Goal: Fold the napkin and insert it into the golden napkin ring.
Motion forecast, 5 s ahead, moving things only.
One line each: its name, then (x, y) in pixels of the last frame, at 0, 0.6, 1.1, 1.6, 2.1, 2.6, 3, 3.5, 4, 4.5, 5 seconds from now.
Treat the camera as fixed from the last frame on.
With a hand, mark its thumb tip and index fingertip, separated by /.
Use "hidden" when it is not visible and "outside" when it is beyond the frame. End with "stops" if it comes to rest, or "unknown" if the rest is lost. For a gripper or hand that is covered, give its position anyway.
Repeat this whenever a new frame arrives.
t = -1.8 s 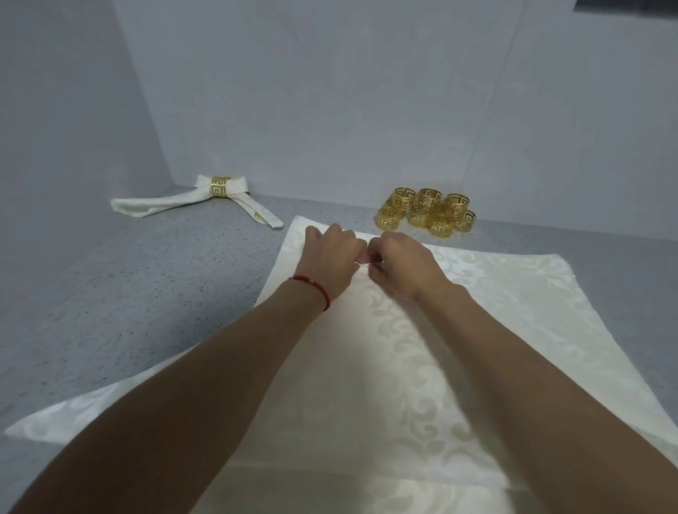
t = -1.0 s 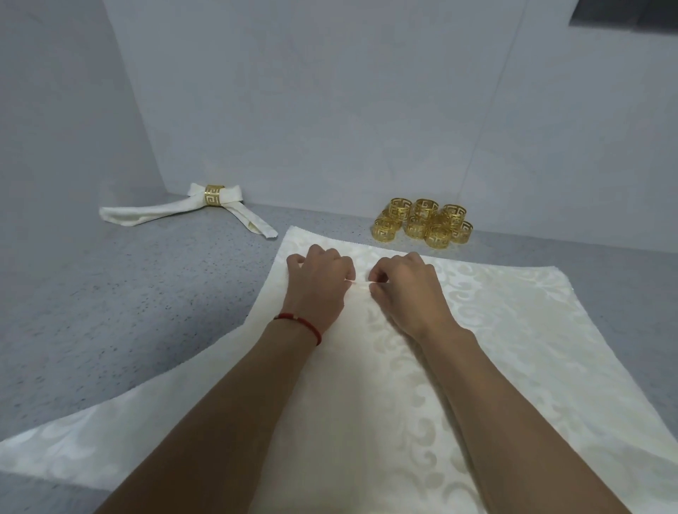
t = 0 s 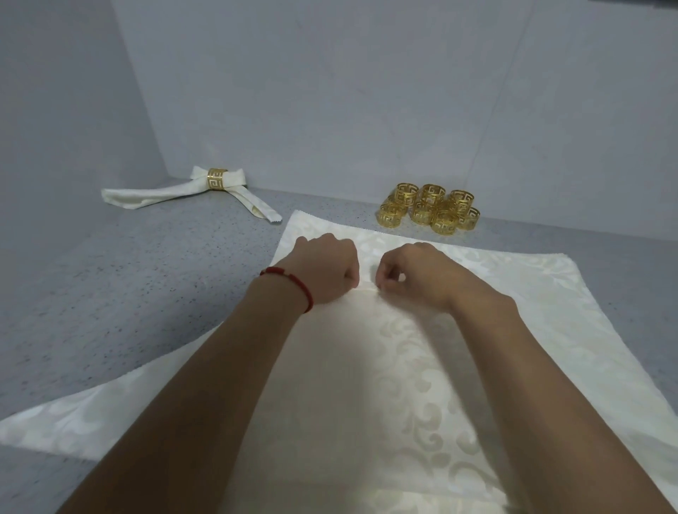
cream damask napkin: (360, 397) (359, 393) (359, 385) (361, 387) (366, 395) (369, 399) (365, 396) (365, 408) (368, 421) (370, 426) (371, 432)
left hand: (343, 271)/(352, 279) (325, 276)/(347, 281) (337, 283)/(346, 286) (319, 296)/(325, 310) (310, 322)/(336, 322) (290, 337)/(331, 315) (311, 325)/(328, 314) (296, 350)/(317, 350) (280, 367)/(310, 380) (288, 378)/(306, 381) (286, 391)/(308, 390)
right hand: (388, 280)/(381, 283) (394, 288)/(383, 284) (393, 296)/(391, 295) (404, 307)/(395, 307) (411, 351)/(410, 342) (414, 336)/(411, 333) (422, 341)/(413, 336) (421, 370)/(417, 365) (436, 392)/(422, 381) (447, 409)/(440, 404) (450, 419)/(447, 416)

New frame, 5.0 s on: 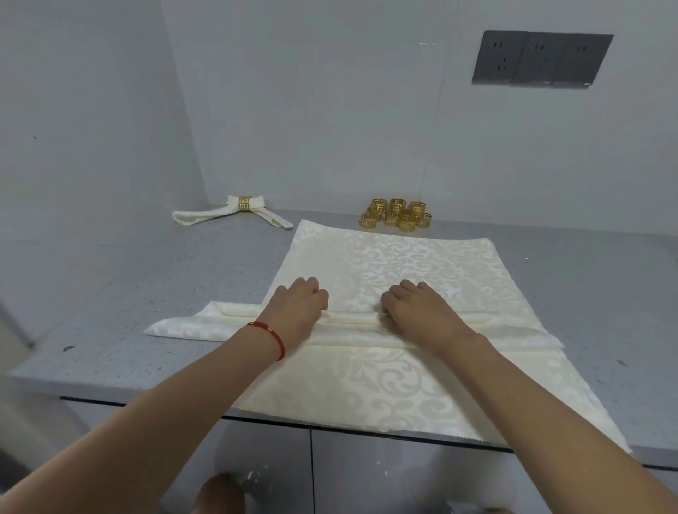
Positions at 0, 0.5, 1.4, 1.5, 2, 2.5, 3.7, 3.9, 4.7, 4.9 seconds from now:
cream damask napkin: (355, 330) (353, 334) (361, 345) (361, 345) (367, 343) (367, 347) (366, 343) (367, 340) (354, 342) (354, 337)
left hand: (305, 308)/(318, 308) (314, 317)/(320, 317) (301, 363)/(315, 347) (301, 344)/(318, 331) (307, 333)/(303, 330) (308, 335)/(323, 341) (338, 339)/(326, 335) (335, 335)/(323, 333) (347, 343)/(338, 329) (344, 332)/(335, 324)
right hand: (401, 322)/(398, 317) (394, 321)/(390, 323) (325, 323)/(335, 296) (328, 323)/(339, 296) (327, 334)/(339, 301) (321, 336)/(341, 305) (392, 323)/(396, 319) (408, 326)/(392, 339) (362, 341)/(371, 328) (360, 357)/(350, 324)

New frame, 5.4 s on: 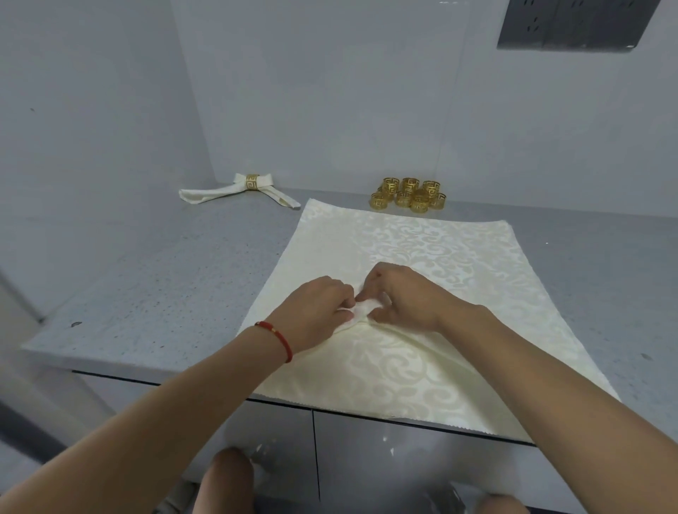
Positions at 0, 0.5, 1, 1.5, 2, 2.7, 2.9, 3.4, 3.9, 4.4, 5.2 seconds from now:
cream damask napkin: (361, 314) (362, 314) (371, 313) (370, 231) (364, 234) (367, 221) (368, 224) (371, 236) (371, 233) (378, 234) (384, 238)
golden napkin ring: (420, 203) (420, 203) (420, 203) (420, 203) (419, 200) (433, 218) (424, 224) (392, 238) (382, 230) (392, 233) (397, 238)
left hand: (349, 311)/(347, 307) (362, 313)/(355, 297) (358, 317)/(356, 300) (342, 238)/(339, 229) (344, 237)/(338, 235) (330, 239)/(325, 234) (332, 242)/(327, 236) (344, 246)/(341, 238) (350, 252)/(348, 242) (355, 249)/(356, 241) (359, 246)/(363, 240)
right hand: (374, 313)/(362, 305) (369, 314)/(364, 311) (370, 304)/(366, 303) (428, 210)/(424, 221) (418, 206)/(417, 211) (435, 224)/(434, 228) (427, 228)/(434, 220) (394, 251)/(395, 227) (385, 240)/(399, 225) (397, 231)/(391, 235) (394, 237)/(391, 245)

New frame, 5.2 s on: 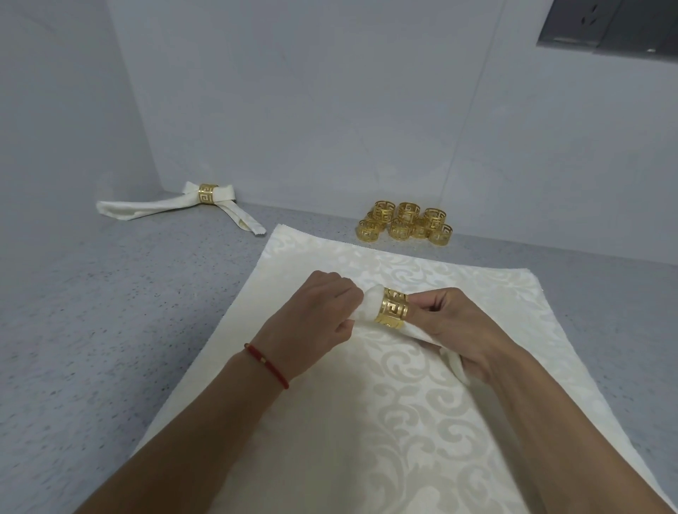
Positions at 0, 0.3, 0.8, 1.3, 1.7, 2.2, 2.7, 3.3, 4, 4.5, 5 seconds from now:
cream damask napkin: (373, 306) (373, 311) (368, 319) (363, 311) (368, 298) (329, 409) (328, 421) (310, 407) (183, 217) (197, 207) (193, 207)
golden napkin ring: (393, 308) (391, 312) (369, 314) (357, 308) (368, 295) (327, 412) (335, 423) (326, 403) (192, 214) (204, 204) (193, 203)
left hand: (336, 313)/(342, 312) (333, 317)/(339, 315) (376, 326)/(374, 297) (358, 326)/(359, 288) (361, 301)/(344, 281) (297, 410)/(293, 362) (305, 408)/(293, 398) (266, 364)/(263, 363) (136, 301)/(121, 300) (142, 286)/(128, 289) (147, 286)/(130, 287)
right hand: (389, 308)/(383, 315) (387, 311)/(382, 314) (371, 318)/(372, 317) (385, 297)/(407, 324) (400, 274)/(421, 305) (345, 416)/(356, 386) (340, 443)/(351, 370) (322, 418)/(331, 384) (185, 222)/(204, 211) (199, 202)/(215, 197) (224, 209)/(225, 195)

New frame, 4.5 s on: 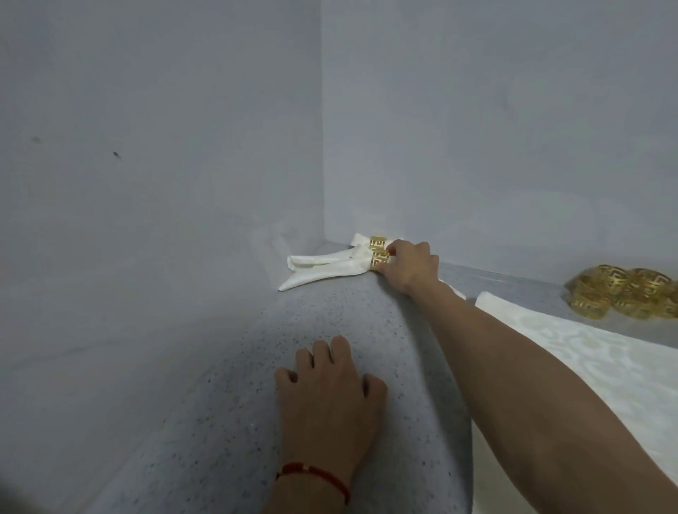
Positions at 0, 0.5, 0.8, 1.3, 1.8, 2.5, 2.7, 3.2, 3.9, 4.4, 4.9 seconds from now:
cream damask napkin: (614, 424) (614, 424) (614, 424) (614, 480) (623, 479) (605, 508) outside (625, 512) outside (574, 502) outside
left hand: (368, 369)/(349, 368) (369, 367)/(347, 366) (368, 378)/(347, 368) outside outside (570, 513)/(573, 459) outside unknown
right hand: (377, 257)/(389, 251) (410, 268)/(408, 252) (581, 347)/(575, 323) outside outside outside unknown

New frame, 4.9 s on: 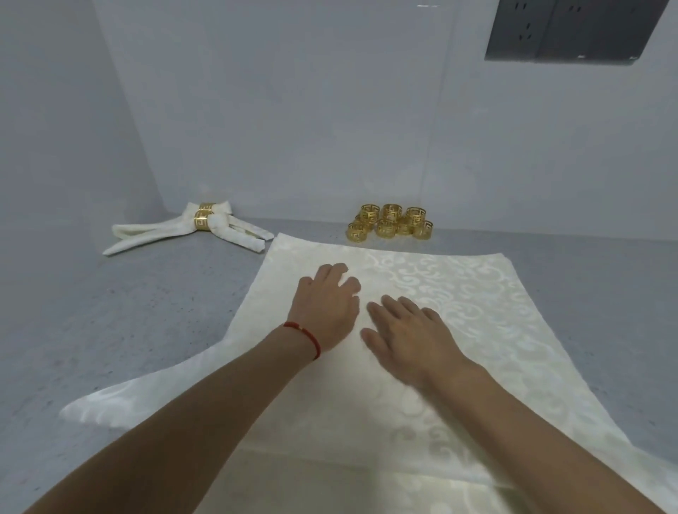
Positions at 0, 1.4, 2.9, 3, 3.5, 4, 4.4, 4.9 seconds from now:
cream damask napkin: (355, 387) (360, 385) (361, 382) (360, 383) (357, 385) (360, 374) stops
left hand: (352, 292)/(355, 281) (357, 268)/(354, 282) (348, 276)/(361, 278) (344, 274)/(360, 282) (348, 282)/(356, 286) (330, 286)/(348, 295) (341, 285)/(346, 282) (330, 289)/(336, 295)
right hand: (367, 328)/(374, 315) (382, 281)/(374, 279) (388, 293)/(382, 289) (386, 302)/(378, 297) (380, 290)/(379, 292) (382, 297)/(373, 294) (385, 291)/(384, 291) (394, 297)/(384, 298)

